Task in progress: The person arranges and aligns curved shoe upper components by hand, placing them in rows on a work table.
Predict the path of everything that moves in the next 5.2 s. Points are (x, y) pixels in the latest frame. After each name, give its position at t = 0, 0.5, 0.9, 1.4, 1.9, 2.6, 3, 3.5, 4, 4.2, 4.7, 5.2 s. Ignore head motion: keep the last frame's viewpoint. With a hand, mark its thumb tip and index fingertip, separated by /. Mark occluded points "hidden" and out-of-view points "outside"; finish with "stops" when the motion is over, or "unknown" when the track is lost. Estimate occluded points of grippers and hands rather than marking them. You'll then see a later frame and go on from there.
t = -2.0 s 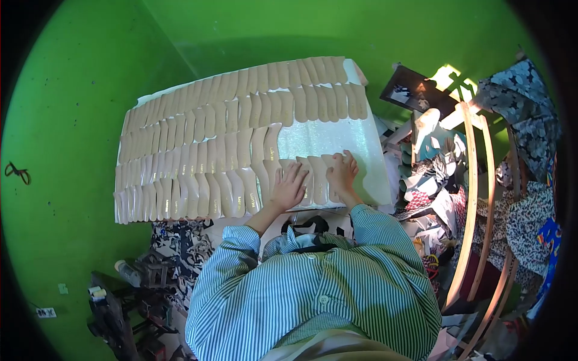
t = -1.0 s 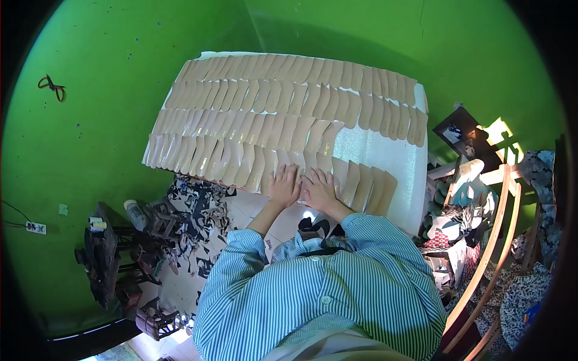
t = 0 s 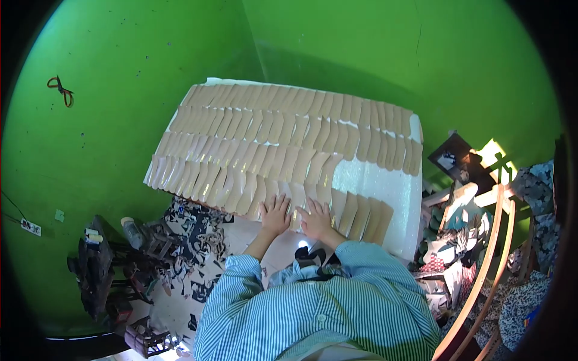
left hand: (290, 213)/(288, 197) (290, 215)/(288, 199) (292, 210)/(291, 194) (301, 205)/(301, 189) (319, 200)/(318, 182) (323, 203)/(321, 187) (329, 209)/(329, 194) (328, 208)/(329, 191) unknown
right hand: (303, 223)/(298, 206) (302, 223)/(298, 207) (303, 223)/(299, 208) (311, 211)/(309, 196) (331, 202)/(333, 187) (330, 206)/(333, 190) (333, 203)/(335, 192) (332, 204)/(333, 191) stops

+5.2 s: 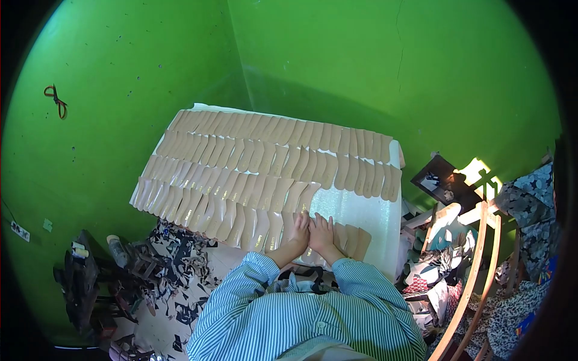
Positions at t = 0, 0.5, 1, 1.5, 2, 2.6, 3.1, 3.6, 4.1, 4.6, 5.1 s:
left hand: (307, 236)/(310, 219) (306, 237)/(308, 220) (305, 226)/(302, 214) (335, 242)/(338, 223) (347, 247)/(353, 225) (347, 241)/(351, 227) (348, 238)/(351, 228) (353, 237)/(354, 224) (378, 205)/(387, 193) (379, 208)/(383, 194) (380, 208)/(381, 189)
right hand: (308, 235)/(311, 217) (309, 233)/(310, 217) (327, 230)/(328, 216) (363, 236)/(363, 226) (364, 237)/(365, 229) (369, 228)/(368, 222) (372, 231)/(372, 226) (385, 213)/(385, 209) (393, 196)/(399, 191) stops

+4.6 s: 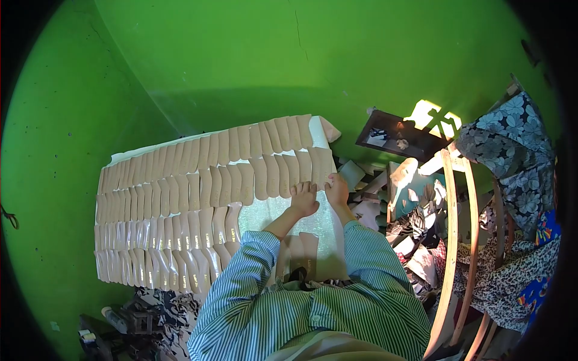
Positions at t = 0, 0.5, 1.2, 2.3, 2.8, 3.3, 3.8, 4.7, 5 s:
left hand: (315, 203)/(315, 186) (316, 203)/(311, 182) (280, 211)/(274, 192) (215, 235)/(217, 220) (204, 231)/(206, 216) (184, 232)/(184, 221) (180, 233)/(178, 221) (188, 253)/(187, 238) (188, 256)/(187, 241)
right hand: (326, 184)/(330, 177) (326, 184)/(330, 176) (311, 196)/(313, 189) (237, 224)/(234, 213) (237, 224)/(234, 217) (235, 232)/(234, 224) (236, 233)/(234, 224) (199, 251)/(197, 243) (200, 252)/(198, 243)

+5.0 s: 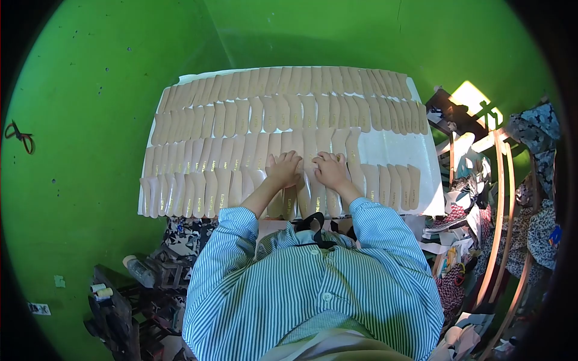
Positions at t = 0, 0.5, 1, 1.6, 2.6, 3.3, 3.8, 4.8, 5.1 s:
left hand: (297, 176)/(299, 159) (307, 168)/(309, 152) (311, 156)/(313, 144) (312, 135)/(311, 120) (319, 137)/(320, 122) (350, 136)/(352, 122) (351, 138)/(350, 125) (359, 129)/(357, 117) (350, 131)/(351, 121)
right hand: (317, 170)/(315, 162) (327, 157)/(328, 150) (327, 146)/(328, 134) (321, 131)/(320, 122) (329, 129)/(333, 118) (356, 130)/(363, 123) (357, 134)/(362, 124) (372, 137)/(375, 127) (366, 140)/(367, 129)

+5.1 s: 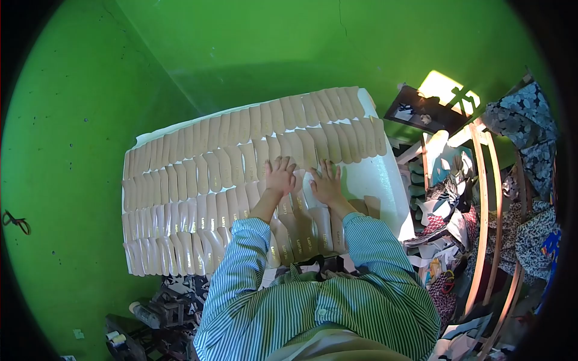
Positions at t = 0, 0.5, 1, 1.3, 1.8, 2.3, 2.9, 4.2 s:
left hand: (292, 176)/(293, 164) (291, 178)/(290, 164) (322, 184)/(321, 167) (333, 181)/(333, 163) (322, 190)/(316, 169) (314, 243)/(315, 224) (306, 247)/(307, 227) (252, 266)/(245, 246)
right hand: (311, 181)/(312, 168) (315, 179)/(318, 164) (329, 176)/(335, 161) (343, 173)/(348, 159) (342, 189)/(346, 172) (326, 226)/(329, 206) (322, 237)/(322, 220) (267, 259)/(259, 245)

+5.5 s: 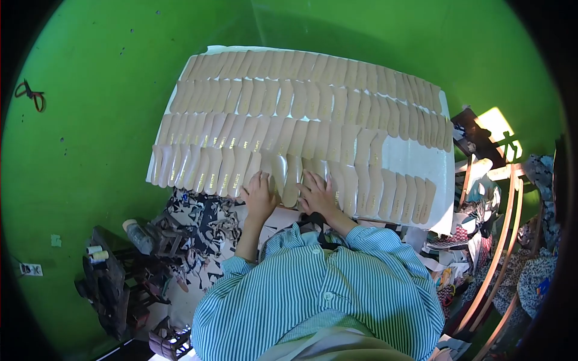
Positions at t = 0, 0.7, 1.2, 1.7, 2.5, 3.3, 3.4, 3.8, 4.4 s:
tan curved shoe piece with gold print: (278, 171) (251, 170) (252, 172) (226, 168) (224, 168) (205, 170) stops
left hand: (274, 193)/(268, 176) (255, 192)/(248, 179) (244, 195)/(237, 184) (240, 190)/(237, 184) (231, 193)/(235, 185) (216, 198)/(218, 187) (212, 196)/(212, 184) (208, 193)/(205, 177) (176, 177)/(167, 167)
right hand: (302, 201)/(298, 186) (281, 202)/(279, 187) (262, 203)/(255, 187) (256, 197)/(253, 186) (247, 194)/(250, 185) (247, 190)/(249, 183) (245, 190)/(245, 182) (221, 199)/(220, 185) (214, 197)/(214, 183)

